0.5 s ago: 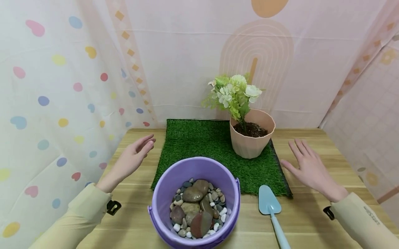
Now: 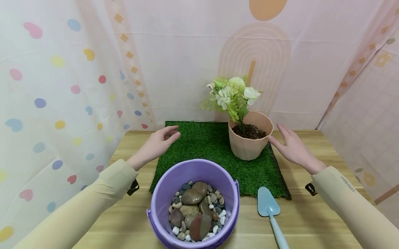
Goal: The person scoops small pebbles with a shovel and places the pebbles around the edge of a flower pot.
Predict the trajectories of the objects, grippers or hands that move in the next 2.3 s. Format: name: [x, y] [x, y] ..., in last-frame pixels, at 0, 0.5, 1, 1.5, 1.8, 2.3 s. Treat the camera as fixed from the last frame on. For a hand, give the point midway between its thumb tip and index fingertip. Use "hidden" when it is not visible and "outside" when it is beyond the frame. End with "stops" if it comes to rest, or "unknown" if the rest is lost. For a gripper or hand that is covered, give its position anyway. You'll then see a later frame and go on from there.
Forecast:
left hand: [171, 129] [200, 122] [217, 127] [219, 130] [221, 131] [224, 129]
right hand: [262, 129] [259, 120] [258, 122] [257, 127] stops

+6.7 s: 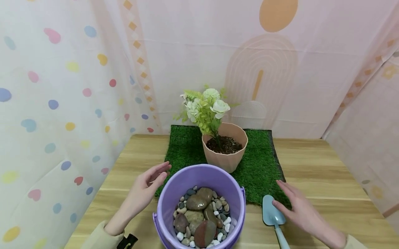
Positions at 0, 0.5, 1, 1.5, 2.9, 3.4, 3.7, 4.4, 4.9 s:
light blue garden shovel: [275, 220] [275, 220] [275, 220] [274, 221] [277, 181] [248, 178] [235, 180] [227, 181] [225, 186]
left hand: [160, 167] [159, 173] [162, 177] stops
right hand: [264, 189] [266, 209] [267, 223] [270, 232] [282, 190] [256, 182] [239, 182] [231, 179] [225, 184]

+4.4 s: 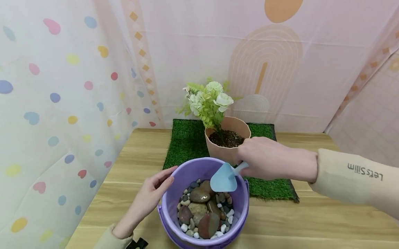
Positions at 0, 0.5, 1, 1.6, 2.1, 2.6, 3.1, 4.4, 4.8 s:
light blue garden shovel: [232, 174] [231, 179] [229, 182] [210, 187] [205, 195] [206, 195] [205, 195] [210, 188] [219, 179]
glossy brown oval stone: [199, 196] [199, 196] [199, 196] [191, 203] [188, 201] [188, 201] [188, 201] [192, 190] [201, 180]
right hand: [235, 172] [229, 177] [226, 181] [210, 186] [204, 193] [205, 194] [205, 194] [216, 183] [227, 175]

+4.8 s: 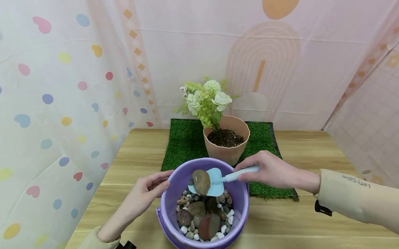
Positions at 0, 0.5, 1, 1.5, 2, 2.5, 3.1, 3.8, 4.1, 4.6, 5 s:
light blue garden shovel: [218, 181] [236, 153] [246, 133] [245, 128] [242, 127] [242, 124] [245, 125] [239, 149] [231, 173] [229, 194] [228, 198]
glossy brown oval stone: [201, 181] [219, 150] [232, 129] [231, 126] [227, 128] [227, 134] stops
right hand: [226, 175] [245, 150] [252, 132] [248, 127] [239, 126] [239, 124] [245, 126] [243, 147] [234, 176] [230, 193] [227, 196]

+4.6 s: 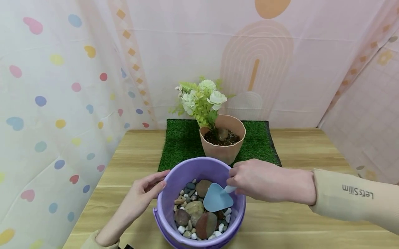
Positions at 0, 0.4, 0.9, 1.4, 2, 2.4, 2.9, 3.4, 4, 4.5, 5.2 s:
light blue garden shovel: [225, 192] [224, 196] [220, 207] [210, 214] [211, 211] [209, 206] [218, 190] [234, 162] [248, 135] [249, 127] [244, 128]
large red and grey stone: [206, 225] [206, 225] [204, 228] [200, 233] [198, 229] [194, 224] [201, 201] [215, 167] [231, 136] [233, 129] [228, 132]
right hand: [227, 192] [224, 194] [220, 203] [209, 209] [212, 201] [213, 195] [224, 180] [242, 156] [254, 133] [250, 126] [242, 125]

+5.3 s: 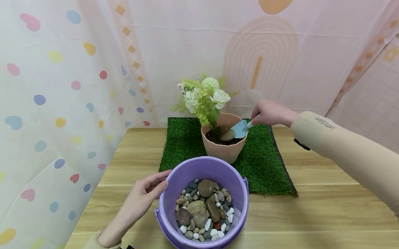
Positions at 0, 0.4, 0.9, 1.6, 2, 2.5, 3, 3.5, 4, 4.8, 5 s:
light blue garden shovel: [246, 127] [245, 128] [245, 119] [242, 136] [229, 181] [223, 197] [220, 196] [215, 208] [214, 212] [207, 213] [206, 208]
small grey-brown stone: [200, 219] [200, 219] [200, 219] [200, 219] [200, 219] [200, 219] [200, 219] [197, 222] [198, 223] [193, 225] [191, 221]
right hand: [243, 126] [243, 125] [243, 119] [244, 136] [230, 181] [224, 196] [221, 194] [214, 209] [217, 211] [207, 209] [208, 202]

